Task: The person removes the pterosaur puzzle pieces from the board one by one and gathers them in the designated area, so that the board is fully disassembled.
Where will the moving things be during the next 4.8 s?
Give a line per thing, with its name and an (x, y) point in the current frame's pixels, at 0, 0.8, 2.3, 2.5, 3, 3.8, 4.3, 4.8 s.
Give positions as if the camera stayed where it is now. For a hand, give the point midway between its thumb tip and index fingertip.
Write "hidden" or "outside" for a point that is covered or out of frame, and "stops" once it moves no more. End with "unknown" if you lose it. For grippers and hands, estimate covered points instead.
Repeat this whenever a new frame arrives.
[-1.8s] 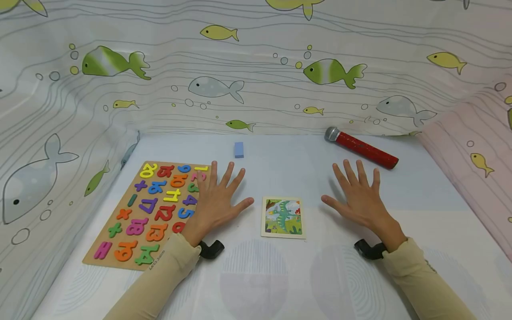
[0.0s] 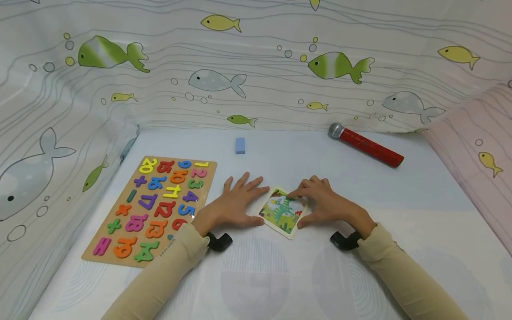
brown and green corner puzzle piece: (278, 194) (278, 194) (282, 190) (281, 190) (280, 191) (280, 191) (281, 186) (287, 175)
left hand: (262, 205) (273, 215) stops
right hand: (287, 214) (278, 199) (278, 197) (277, 197) (278, 195) (277, 193) (279, 186) (284, 174)

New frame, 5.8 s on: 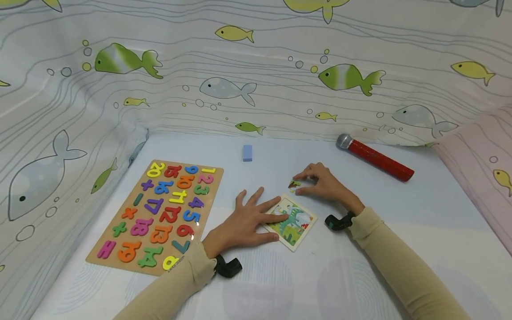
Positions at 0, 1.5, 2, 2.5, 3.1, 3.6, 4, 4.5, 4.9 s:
brown and green corner puzzle piece: (294, 185) (289, 163) stops
right hand: (291, 187) (288, 164) (293, 162) (296, 178) (291, 206) (288, 202) (282, 205) stops

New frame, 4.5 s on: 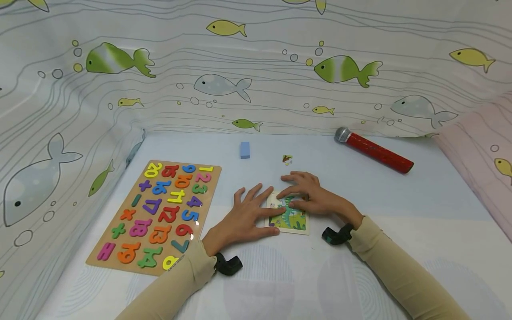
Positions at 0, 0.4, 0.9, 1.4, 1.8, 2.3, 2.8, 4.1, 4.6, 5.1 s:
teal and pale blue edge puzzle piece: (287, 200) (287, 200) (286, 200) (286, 200) (287, 201) (286, 201) (287, 201) (293, 188) (304, 171) (305, 164)
right hand: (280, 203) (279, 203) (282, 200) (281, 202) (281, 204) (282, 204) (282, 205) (289, 189) (300, 172) (301, 165)

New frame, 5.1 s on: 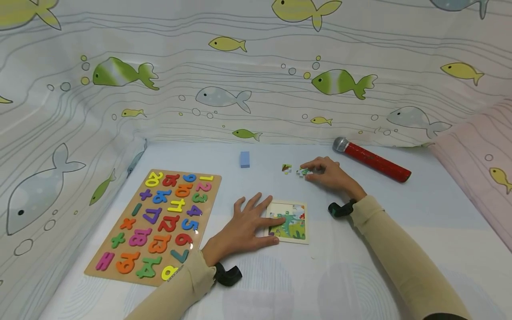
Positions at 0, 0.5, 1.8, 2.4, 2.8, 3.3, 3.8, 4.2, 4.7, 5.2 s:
right hand: (300, 174) (299, 171) (301, 180) (297, 208) (293, 216) (293, 217) (291, 211) (292, 212) (292, 211) (292, 207)

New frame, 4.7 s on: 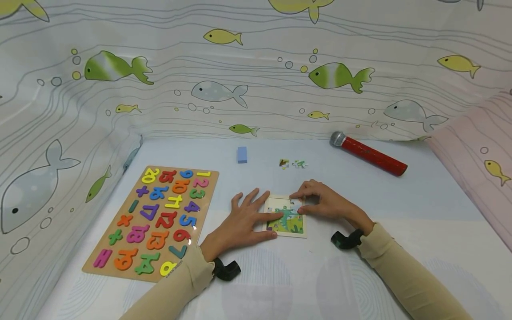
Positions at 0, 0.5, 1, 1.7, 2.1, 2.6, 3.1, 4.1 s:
pale blue and red corner puzzle piece: (297, 204) (296, 201) (299, 195) (314, 181) (318, 175) (318, 171) (316, 167) (315, 165)
right hand: (290, 206) (290, 202) (294, 196) (309, 182) (314, 175) (315, 171) (313, 167) (313, 165)

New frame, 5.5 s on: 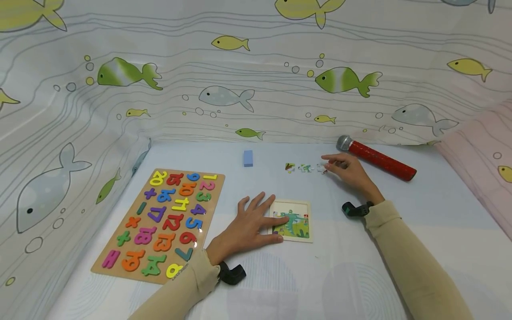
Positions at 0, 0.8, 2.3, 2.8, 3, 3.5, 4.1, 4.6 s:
left hand: (281, 230) (281, 230) (276, 217) stops
right hand: (321, 162) (293, 191) (279, 218) (280, 218) (280, 218) (280, 218) (279, 218) (275, 219)

